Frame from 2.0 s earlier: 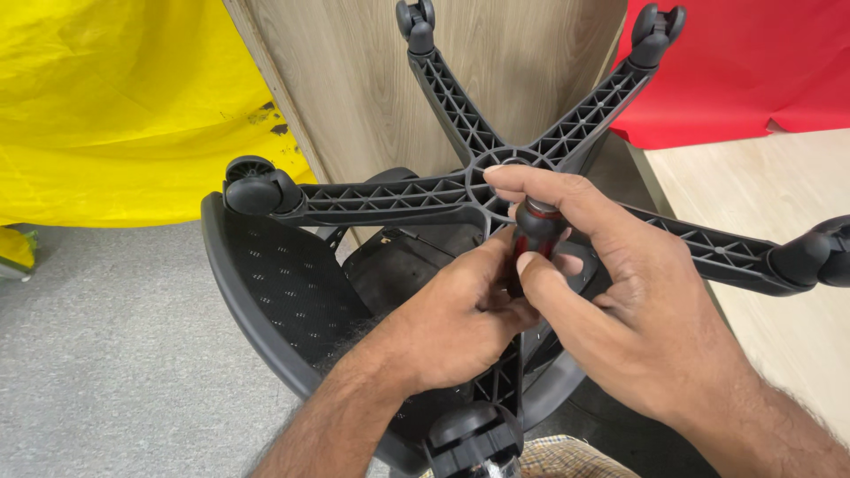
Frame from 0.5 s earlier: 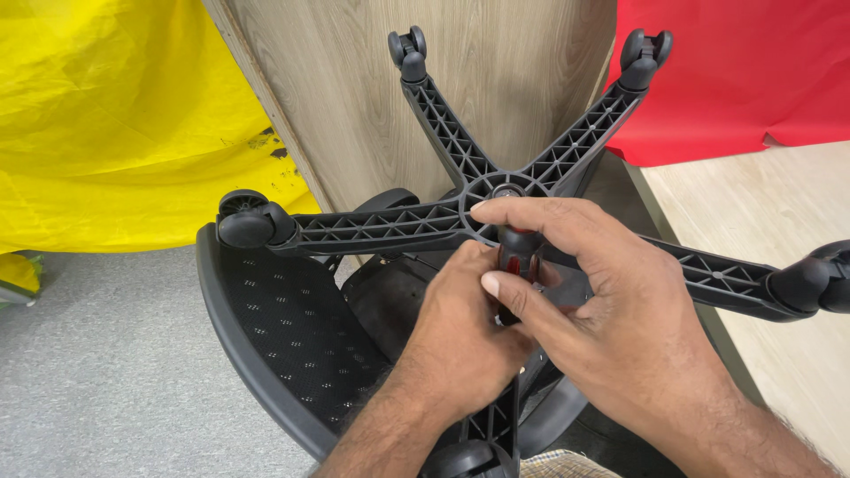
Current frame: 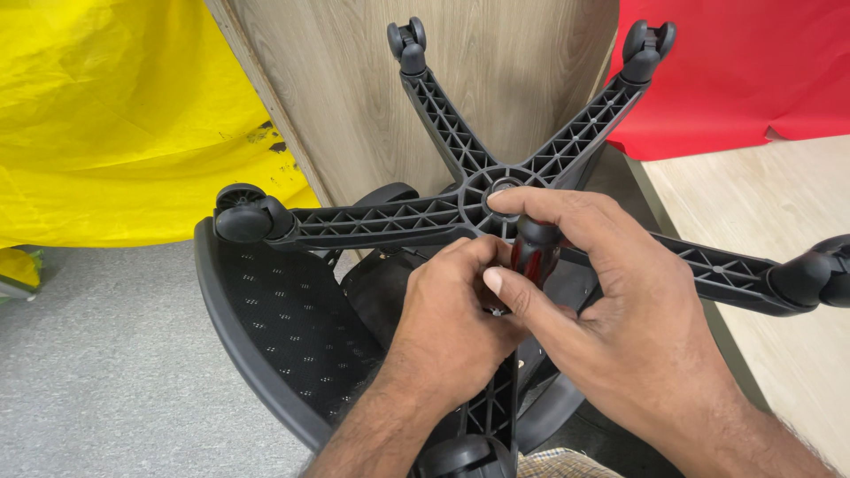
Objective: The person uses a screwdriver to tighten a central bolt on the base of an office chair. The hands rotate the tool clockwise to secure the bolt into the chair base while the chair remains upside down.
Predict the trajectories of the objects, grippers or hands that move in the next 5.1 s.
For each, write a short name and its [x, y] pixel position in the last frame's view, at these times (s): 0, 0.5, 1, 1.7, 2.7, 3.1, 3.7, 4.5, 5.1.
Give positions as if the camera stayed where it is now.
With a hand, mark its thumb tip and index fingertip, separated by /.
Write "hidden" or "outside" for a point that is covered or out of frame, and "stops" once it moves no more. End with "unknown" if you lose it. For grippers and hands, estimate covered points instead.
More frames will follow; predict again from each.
red and black screwdriver: [531, 260] [535, 258] [525, 260] [537, 258] [535, 244] [519, 255] [540, 258] [532, 260] [530, 256]
left hand: [528, 317]/[517, 274] [525, 325]/[527, 279] [526, 322]/[532, 280] [534, 319]/[527, 268] [510, 300]/[540, 258] [536, 317]/[540, 262] [551, 317]/[541, 261] [533, 321]/[526, 291] [525, 308]/[528, 270]
right hand: [503, 283]/[507, 204] [504, 281]/[511, 199] [522, 285]/[498, 204] [504, 273]/[509, 205] [527, 267]/[516, 176] [501, 268]/[487, 215] [535, 269]/[500, 205] [491, 259]/[500, 202] [481, 265]/[503, 202]

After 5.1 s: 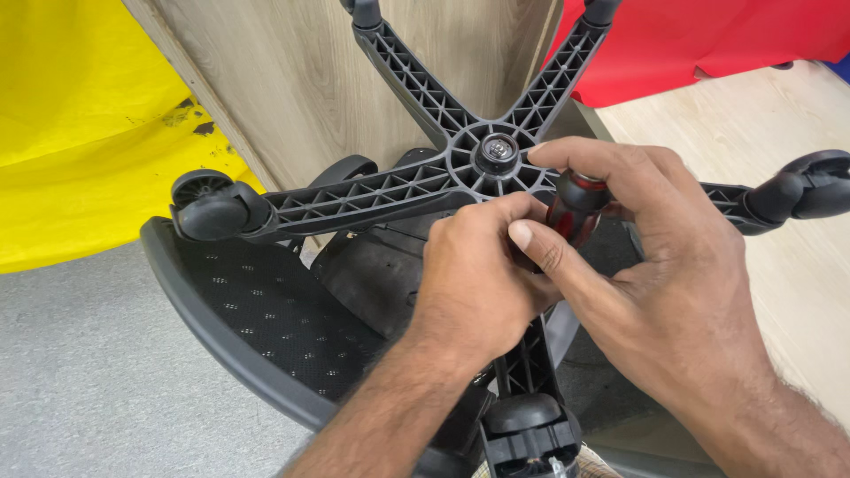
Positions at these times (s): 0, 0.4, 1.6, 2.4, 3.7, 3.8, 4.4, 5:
red and black screwdriver: [568, 218] [566, 199] [587, 207] [568, 218] [595, 194] [595, 178] [541, 208] [522, 214]
left hand: [561, 273]/[553, 232] [549, 276]/[573, 222] [597, 280]/[573, 233] [597, 294]/[537, 278] [591, 246]/[593, 218] [580, 247]/[578, 212] [548, 268]/[530, 222] [523, 278]/[490, 172]
right hand: [526, 235]/[545, 161] [563, 220]/[540, 136] [597, 237]/[566, 141] [569, 242]/[564, 163] [600, 208]/[572, 111] [617, 192]/[588, 94] [580, 232]/[538, 132] [546, 245]/[519, 140]

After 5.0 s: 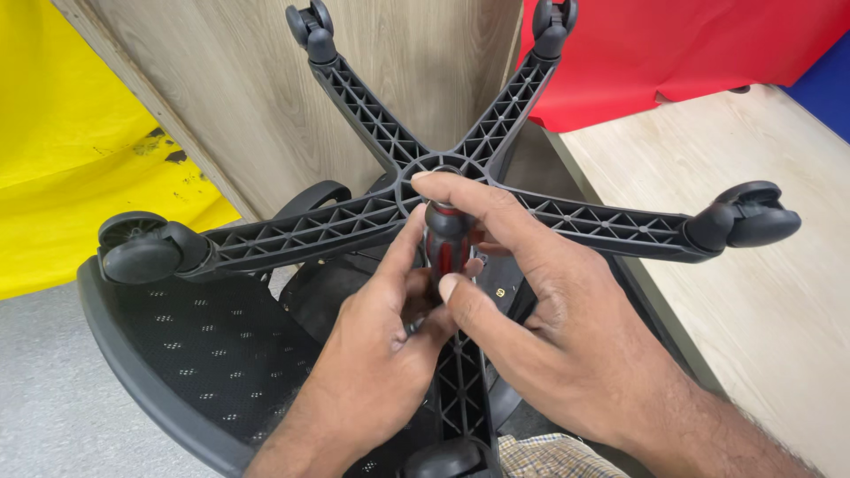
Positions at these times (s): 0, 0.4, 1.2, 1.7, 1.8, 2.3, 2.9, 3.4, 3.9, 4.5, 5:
red and black screwdriver: [446, 252] [431, 261] [450, 248] [459, 259] [470, 263] [453, 274] [466, 263] [467, 247] [450, 260] [459, 279] [481, 268]
left hand: [455, 313]/[431, 207] [477, 319]/[466, 246] [469, 311]/[486, 268] [481, 314]/[461, 263] [512, 304]/[506, 228] [493, 317]/[460, 270] [473, 324]/[453, 283] [474, 298]/[455, 246] [447, 311]/[449, 249] [487, 335]/[476, 277] [509, 328]/[471, 272]
right hand: [454, 286]/[426, 186] [401, 284]/[398, 207] [436, 269]/[421, 190] [437, 290]/[438, 206] [453, 286]/[446, 211] [441, 309]/[419, 224] [435, 279]/[416, 206] [427, 254]/[431, 173] [403, 281]/[396, 198] [433, 307]/[413, 238] [452, 295]/[429, 230]

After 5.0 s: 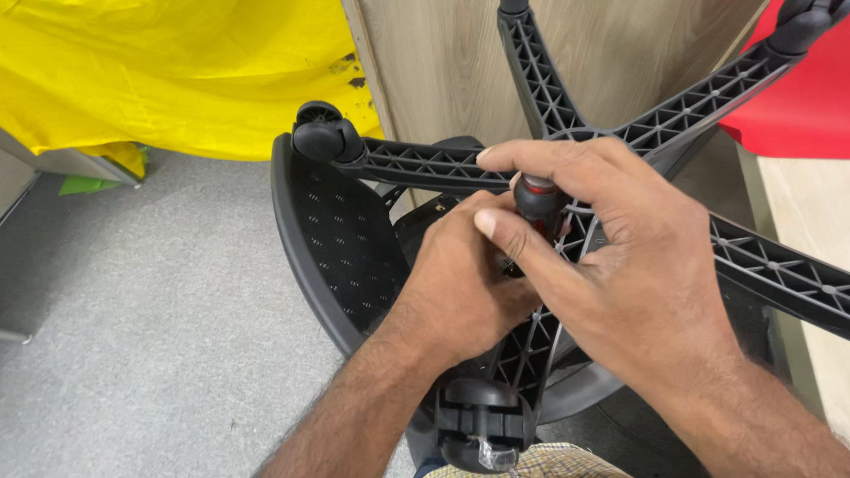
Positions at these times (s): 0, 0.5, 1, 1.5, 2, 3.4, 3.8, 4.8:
red and black screwdriver: [535, 219] [532, 207] [533, 212] [523, 198] [494, 206] [564, 219] [539, 214] [540, 205]
left hand: [545, 288]/[531, 230] [537, 260]/[528, 229] [516, 261]/[526, 225] [507, 256]/[553, 204] [508, 252]/[534, 227] [555, 289]/[584, 242] [539, 274]/[543, 228] [532, 263]/[559, 217]
right hand: [496, 225]/[496, 162] [500, 210]/[500, 154] [482, 218]/[511, 139] [490, 213]/[507, 121] [477, 215]/[460, 136] [540, 228]/[523, 149] [500, 228]/[512, 147] [508, 230]/[533, 133]

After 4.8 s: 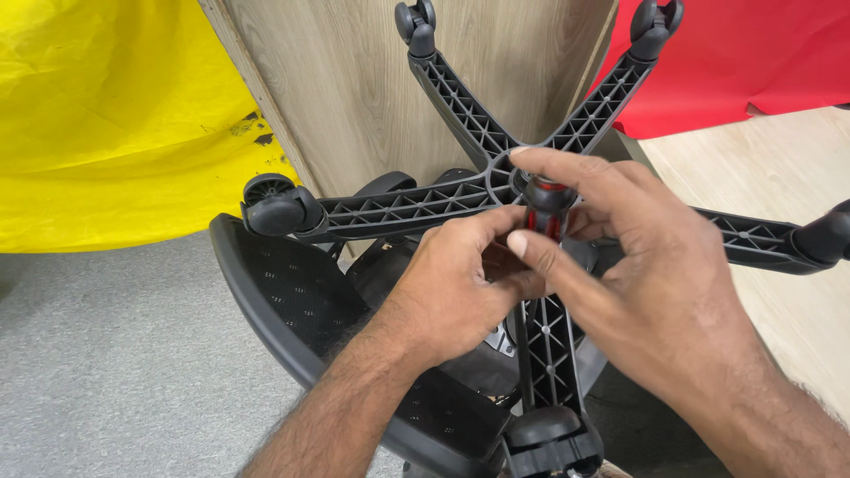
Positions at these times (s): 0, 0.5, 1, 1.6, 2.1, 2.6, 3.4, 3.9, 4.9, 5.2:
red and black screwdriver: [543, 220] [555, 197] [555, 200] [551, 205] [549, 203] [542, 200] [552, 207] [561, 209] [574, 215] [568, 229]
left hand: [552, 275]/[555, 226] [576, 259]/[559, 230] [566, 258]/[548, 206] [561, 261]/[544, 214] [556, 261]/[563, 209] [577, 270]/[571, 197] [548, 252]/[535, 194] [563, 251]/[548, 186] [601, 272]/[589, 207] [558, 268]/[546, 237]
right hand: [523, 251]/[523, 158] [558, 221]/[550, 136] [551, 214]/[549, 137] [578, 212]/[539, 140] [549, 214]/[530, 141] [549, 217]/[517, 141] [554, 222]/[527, 159] [569, 226]/[533, 150] [566, 233]/[517, 174] [535, 229]/[513, 189]

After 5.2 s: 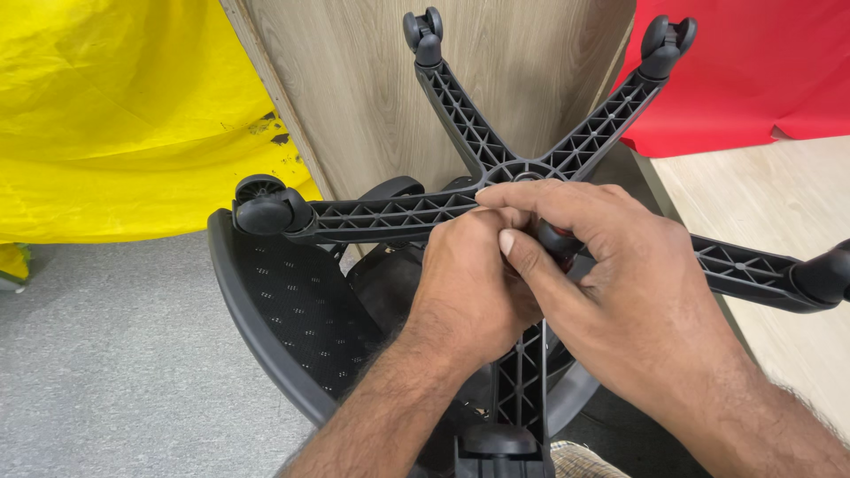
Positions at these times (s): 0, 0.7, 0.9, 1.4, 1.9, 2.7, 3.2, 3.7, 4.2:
red and black screwdriver: [554, 248] [548, 247] [546, 240] [547, 238] [541, 236] [505, 238] [543, 234] [540, 244] [538, 246]
left hand: [542, 286]/[535, 254] [559, 309]/[553, 240] [554, 295]/[558, 251] [551, 299]/[562, 255] [549, 291]/[564, 239] [515, 279]/[505, 251] [546, 291]/[542, 245] [544, 304]/[552, 239] [552, 301]/[540, 221]
right hand: [517, 247]/[502, 204] [519, 251]/[483, 199] [542, 262]/[501, 189] [547, 254]/[502, 183] [533, 255]/[502, 172] [494, 267]/[478, 198] [538, 257]/[529, 178] [538, 266]/[515, 174] [563, 256]/[538, 174]

